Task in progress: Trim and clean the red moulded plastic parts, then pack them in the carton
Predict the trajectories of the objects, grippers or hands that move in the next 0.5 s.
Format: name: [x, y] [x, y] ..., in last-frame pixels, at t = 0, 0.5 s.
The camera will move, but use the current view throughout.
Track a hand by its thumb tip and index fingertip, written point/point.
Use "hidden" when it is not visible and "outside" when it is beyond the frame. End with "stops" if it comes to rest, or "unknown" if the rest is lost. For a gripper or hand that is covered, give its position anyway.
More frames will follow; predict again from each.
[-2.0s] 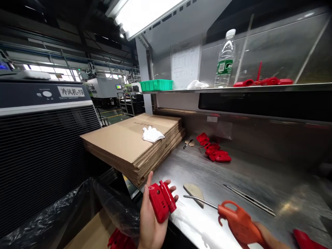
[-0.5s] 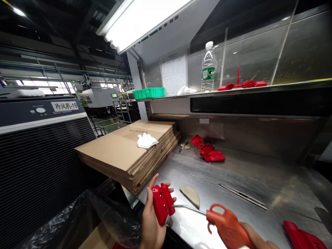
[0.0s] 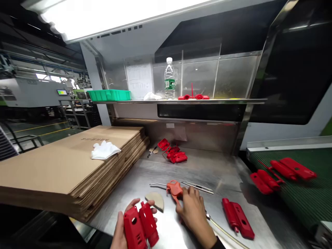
red moulded plastic part: [141, 225] [172, 220]
left hand: [121, 210]/[136, 200] [152, 206]/[170, 210]
right hand: [183, 204]/[182, 191] [186, 233]/[180, 207]

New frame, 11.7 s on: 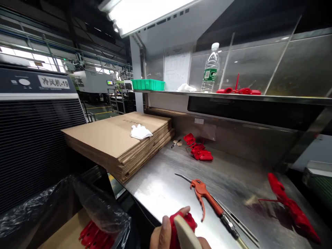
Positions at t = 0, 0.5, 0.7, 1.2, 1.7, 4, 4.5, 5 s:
orange air blow gun: [201, 190] [201, 190] [201, 190] [201, 190] [197, 185] hidden hidden [212, 209]
red moulded plastic part: hidden hidden hidden [161, 216] [155, 209] [133, 191] [135, 192] [140, 195]

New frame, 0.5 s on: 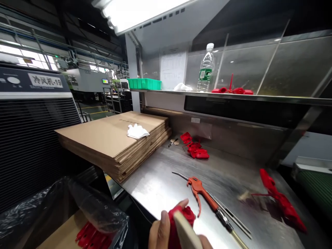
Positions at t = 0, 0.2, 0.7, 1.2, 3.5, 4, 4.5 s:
orange air blow gun: [197, 187] [197, 187] [197, 187] [194, 183] hidden hidden [207, 205]
red moulded plastic part: hidden hidden [158, 214] [151, 207] [130, 190] [132, 191] [137, 194]

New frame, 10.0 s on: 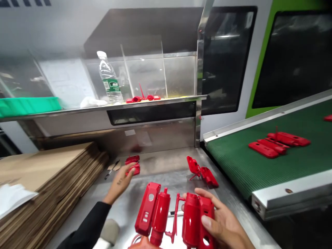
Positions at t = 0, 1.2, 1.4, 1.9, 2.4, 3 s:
pair of red parts on a sprue: [176, 217] outside outside outside outside outside
left hand: [136, 171]/[138, 167] outside/[128, 233] outside/[118, 240] outside/[120, 242] outside outside
right hand: [207, 217]/[195, 190] [176, 243]/[171, 209] outside/[165, 217] outside/[173, 228] outside/[167, 236] outside

